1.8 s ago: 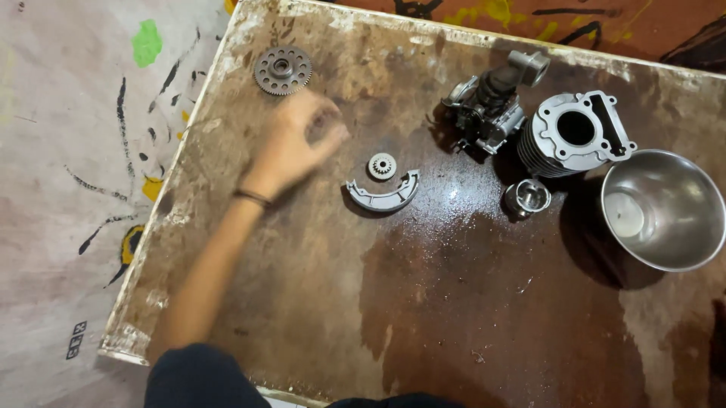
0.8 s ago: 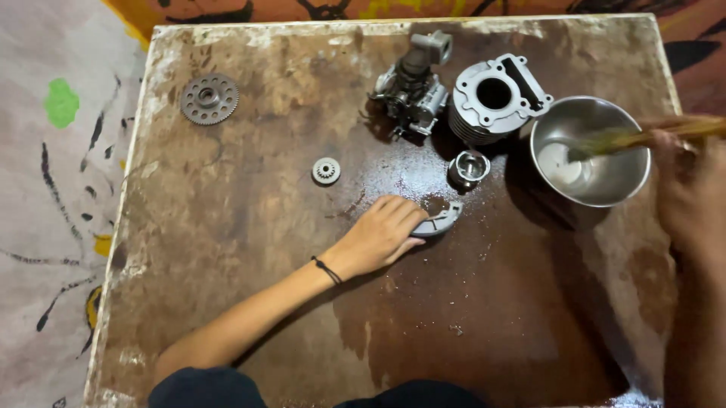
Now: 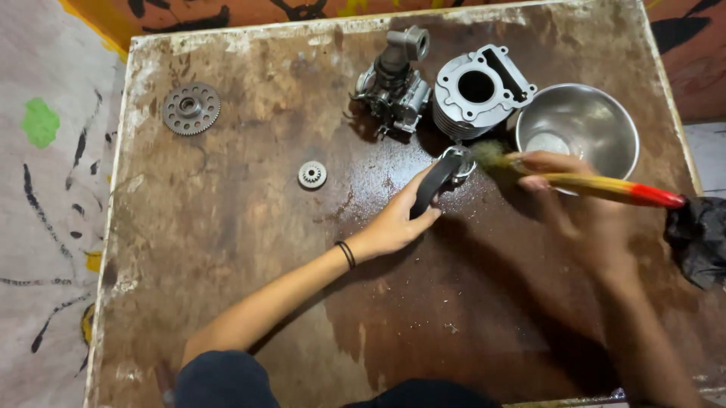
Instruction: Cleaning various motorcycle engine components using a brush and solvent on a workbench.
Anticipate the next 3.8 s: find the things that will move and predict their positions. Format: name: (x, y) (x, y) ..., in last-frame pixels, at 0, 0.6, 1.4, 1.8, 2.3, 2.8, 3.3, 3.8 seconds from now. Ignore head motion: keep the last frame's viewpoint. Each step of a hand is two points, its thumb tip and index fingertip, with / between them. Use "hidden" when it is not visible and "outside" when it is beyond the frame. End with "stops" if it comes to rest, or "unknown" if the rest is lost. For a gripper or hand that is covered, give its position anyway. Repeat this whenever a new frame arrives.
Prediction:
curved metal brake shoe with dark lining: (436, 181) (415, 213) (419, 209) (415, 203) (413, 215) (412, 214) (429, 238) (415, 221)
paintbrush with red-tipped yellow handle: (579, 181) (461, 211) (493, 182) (471, 177) (461, 178) (472, 177) (499, 200) (497, 233)
left hand: (440, 211)/(442, 167) (426, 216)/(428, 198) (428, 216)/(426, 207) (425, 210)/(422, 203) (416, 230)/(414, 202) (409, 227)/(403, 215) (411, 253)/(428, 225) (404, 234)/(416, 205)
right hand: (528, 176)/(532, 153) (452, 222)/(441, 200) (454, 208)/(463, 185) (438, 198)/(456, 175) (444, 200)/(461, 183) (451, 196)/(466, 174) (466, 212)/(481, 192) (453, 223)/(473, 200)

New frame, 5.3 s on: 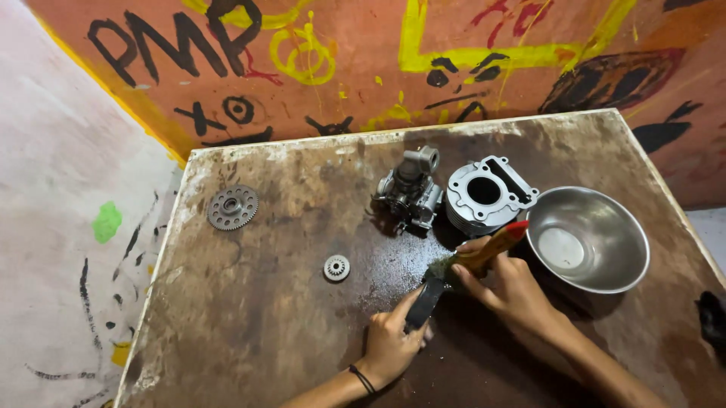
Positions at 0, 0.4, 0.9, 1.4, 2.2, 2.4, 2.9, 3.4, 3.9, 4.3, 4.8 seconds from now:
paintbrush with red-tipped yellow handle: (481, 253) (484, 256) (470, 284) (478, 276) (439, 366) (455, 315) (438, 353) (456, 304) (464, 323) (478, 292) (479, 250)
right hand: (458, 279)/(459, 260) (461, 282)/(462, 261) (454, 302)/(453, 281) (454, 301)/(454, 282) (445, 338)/(436, 323) (442, 325)/(441, 306) (441, 335)/(437, 319) (446, 325)/(441, 300) (445, 308)/(442, 288) (451, 295)/(451, 272) (456, 272)/(458, 251)

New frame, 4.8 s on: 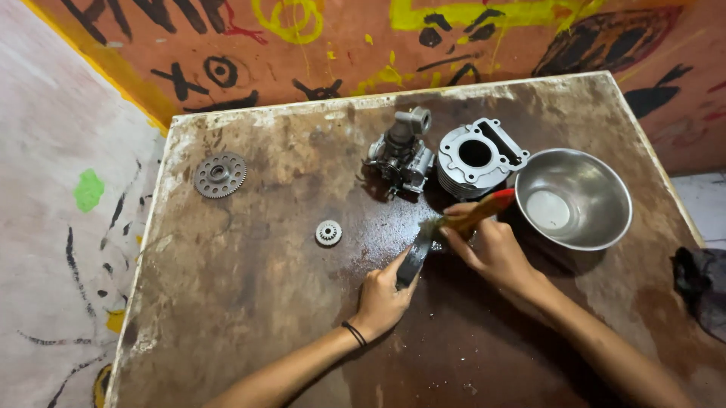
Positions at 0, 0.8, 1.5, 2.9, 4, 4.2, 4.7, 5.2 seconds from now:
curved metal brake shoe with dark lining: (414, 258) (417, 262) (423, 257) (420, 265) (428, 269) (426, 261) (429, 266) (429, 267)
paintbrush with red-tipped yellow handle: (470, 215) (460, 218) (452, 278) (447, 277) (425, 306) (451, 266) (433, 308) (430, 314)
left hand: (417, 275)/(414, 246) (418, 277)/(415, 246) (416, 285)/(416, 250) (417, 290)/(422, 245) (424, 300)/(425, 250) (412, 293)/(422, 249) (413, 292)/(425, 250) (421, 298)/(425, 251)
right hand: (446, 238)/(449, 217) (446, 238)/(447, 216) (437, 278)/(431, 255) (434, 286)/(433, 262) (427, 310)/(422, 291) (437, 293)/(434, 271) (428, 302)/(430, 285) (440, 310)/(426, 286)

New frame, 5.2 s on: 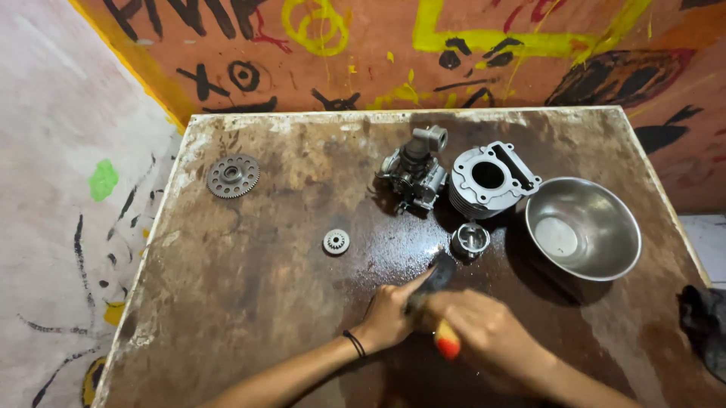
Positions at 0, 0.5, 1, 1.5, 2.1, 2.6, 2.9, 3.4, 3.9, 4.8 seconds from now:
paintbrush with red-tipped yellow handle: (437, 325) (451, 286) (465, 264) (455, 286) (437, 321) (437, 320) (438, 323) (440, 308) (465, 269) (484, 226)
left hand: (425, 309)/(433, 262) (424, 302)/(434, 262) (423, 300)/(432, 266) (417, 303)/(431, 268) (424, 302)/(433, 260) (430, 304)/(434, 259) (421, 299)/(434, 258) (422, 300)/(430, 259) (421, 298)/(429, 259) (426, 290)/(428, 256)
right hand: (447, 322)/(434, 297) (441, 300)/(442, 279) (447, 287)/(446, 267) (444, 295)/(445, 275) (437, 309)/(435, 287) (438, 314)/(433, 291) (435, 315)/(432, 290) (439, 300)/(438, 282) (453, 281)/(454, 260) (462, 250)/(466, 229)

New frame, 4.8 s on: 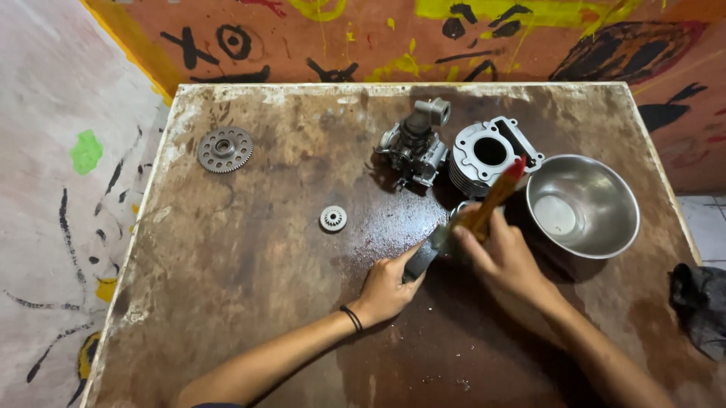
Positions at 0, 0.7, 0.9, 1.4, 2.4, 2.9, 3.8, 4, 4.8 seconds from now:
paintbrush with red-tipped yellow handle: (484, 209) (491, 212) (487, 208) (489, 205) (489, 192) (486, 217) (472, 232) (450, 262) (482, 197)
right hand: (461, 233)/(466, 212) (464, 236)/(468, 213) (461, 234)/(463, 213) (462, 224)/(468, 204) (467, 218)/(470, 201) (463, 241)/(467, 216) (452, 257)/(459, 236) (446, 268)/(446, 247) (466, 225)/(468, 200)

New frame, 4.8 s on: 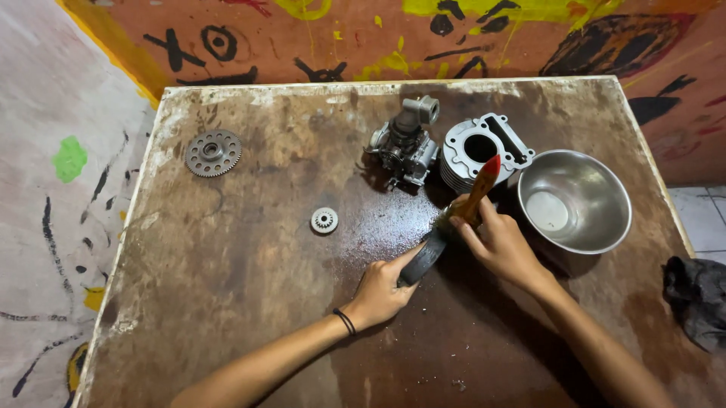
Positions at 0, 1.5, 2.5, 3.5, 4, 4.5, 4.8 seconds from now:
curved metal brake shoe with dark lining: (422, 260) (414, 262) (423, 269) (410, 280) (407, 281) (408, 283) (406, 272)
paintbrush with red-tipped yellow handle: (473, 197) (486, 240) (482, 224) (451, 269) (453, 261) (459, 254) (460, 273)
left hand: (416, 280)/(423, 240) (421, 276)/(422, 251) (428, 305)/(418, 225) (416, 318)/(430, 222) stops
right hand: (458, 225)/(460, 200) (454, 261)/(453, 237) (444, 242)/(442, 230) (427, 286)/(424, 259) (432, 288)/(423, 248) (436, 294)/(427, 252) (435, 302)/(426, 267)

